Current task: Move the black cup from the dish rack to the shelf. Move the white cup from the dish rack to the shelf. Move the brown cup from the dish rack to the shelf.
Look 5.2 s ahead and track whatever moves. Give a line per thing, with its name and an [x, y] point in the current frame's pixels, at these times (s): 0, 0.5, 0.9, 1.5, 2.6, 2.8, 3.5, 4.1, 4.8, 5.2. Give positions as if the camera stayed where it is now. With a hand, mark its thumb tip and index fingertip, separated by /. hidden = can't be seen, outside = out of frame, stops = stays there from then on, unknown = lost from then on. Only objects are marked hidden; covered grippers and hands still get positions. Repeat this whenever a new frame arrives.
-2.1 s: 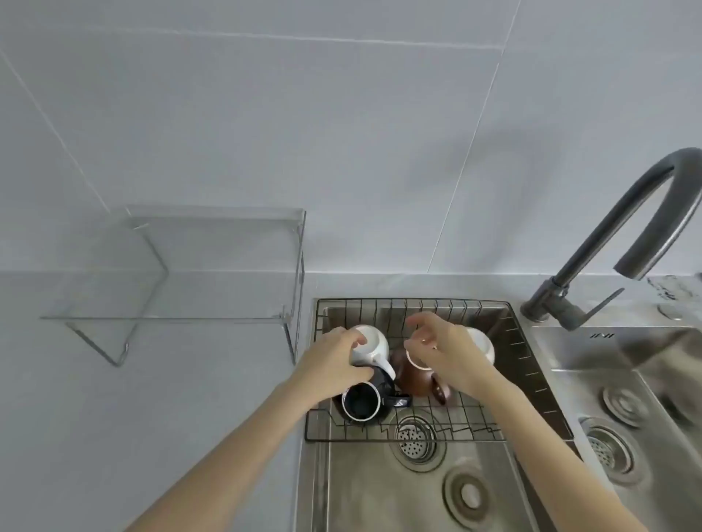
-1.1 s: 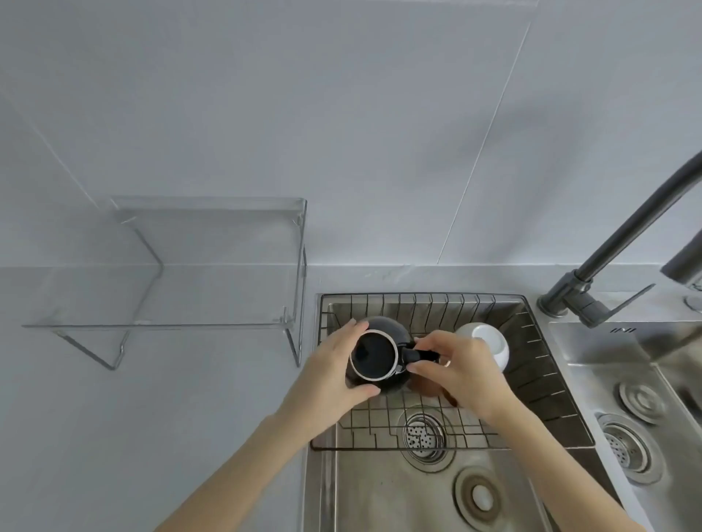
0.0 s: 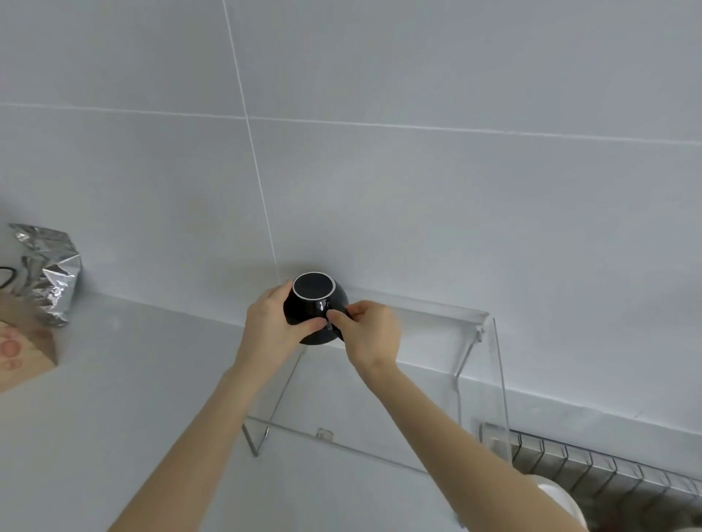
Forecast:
white cup: [555, 525] [555, 525] [555, 525] [557, 524] [337, 361] [298, 366] [298, 368] [280, 373] stops
brown cup: outside outside outside outside outside outside outside outside [636, 530] [518, 361]
left hand: [327, 326]/[311, 286] [330, 325]/[298, 280] [634, 531]/[603, 450] outside/[532, 472] [365, 408]/[345, 345] [316, 405]/[304, 363] [335, 389]/[287, 307] outside outside/[621, 477] [577, 414]/[511, 328]
right hand: [331, 312]/[336, 321] [357, 325]/[363, 302] [610, 437]/[593, 415] outside [368, 394]/[371, 384] [320, 388]/[324, 384] [401, 402]/[401, 352] outside outside [603, 398]/[596, 393]

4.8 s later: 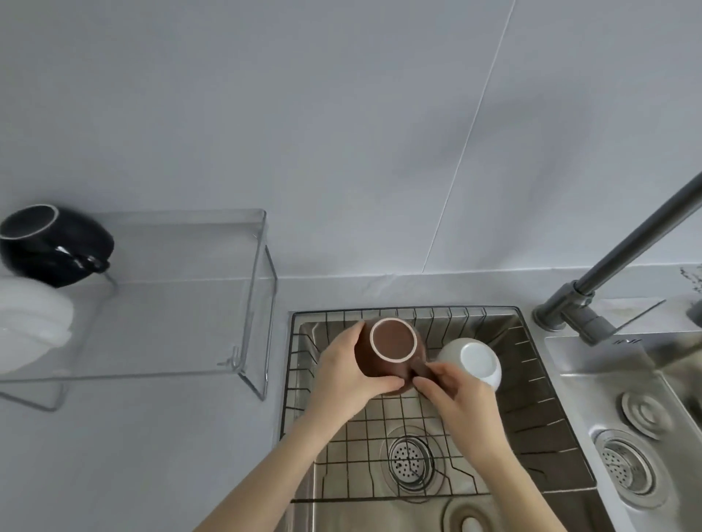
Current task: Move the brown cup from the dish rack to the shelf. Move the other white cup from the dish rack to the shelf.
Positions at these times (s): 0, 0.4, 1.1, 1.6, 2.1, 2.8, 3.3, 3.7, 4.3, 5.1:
brown cup: [391, 353] [255, 245] [200, 241] [190, 231] [185, 240] stops
white cup: [469, 366] [469, 366] [469, 366] [469, 366] [462, 367] [460, 353] [248, 269] [161, 308] [152, 316] [149, 314]
left hand: [405, 384]/[371, 320] [265, 280]/[208, 212] [206, 259]/[152, 230] [215, 250]/[135, 201] [439, 380]/[422, 326] [467, 374]/[445, 325] [270, 303]/[200, 240] [171, 330]/[116, 279] [118, 351]/[125, 269] [130, 332]/[110, 275]
right hand: [415, 382]/[418, 372] [288, 259]/[287, 257] [226, 227]/[221, 224] [253, 196]/[244, 174] [480, 372]/[489, 356] [472, 372]/[469, 383] [284, 284]/[285, 297] [182, 311]/[184, 326] [196, 330]/[193, 308] [215, 306]/[213, 292]

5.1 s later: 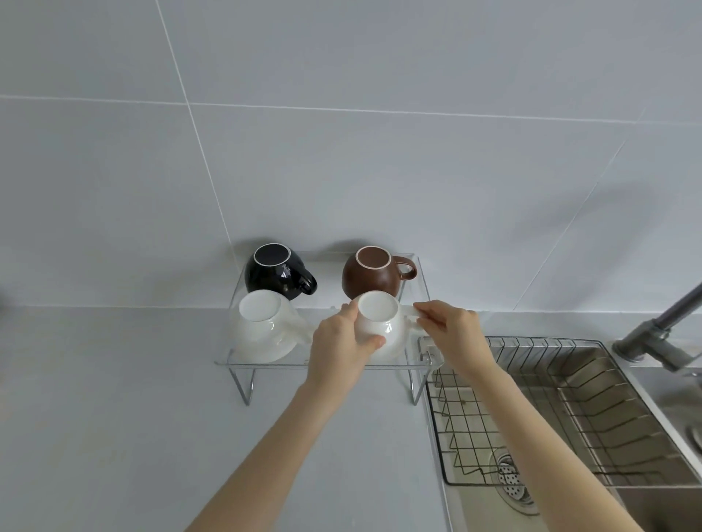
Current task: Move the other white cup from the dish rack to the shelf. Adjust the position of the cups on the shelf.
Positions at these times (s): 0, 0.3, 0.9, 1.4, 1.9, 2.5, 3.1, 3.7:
left hand: [384, 333]/[360, 293] [362, 285]/[349, 259] [370, 277]/[366, 265] [347, 270]/[338, 240] [274, 329]/[261, 284] [276, 325]/[261, 290] [257, 272]/[266, 251] [267, 272]/[264, 255]
right hand: [424, 320]/[417, 310] [419, 288]/[414, 273] [421, 276]/[407, 273] [391, 256]/[391, 239] [309, 329]/[307, 330] [311, 322]/[305, 312] [313, 279]/[306, 282] [317, 268]/[306, 259]

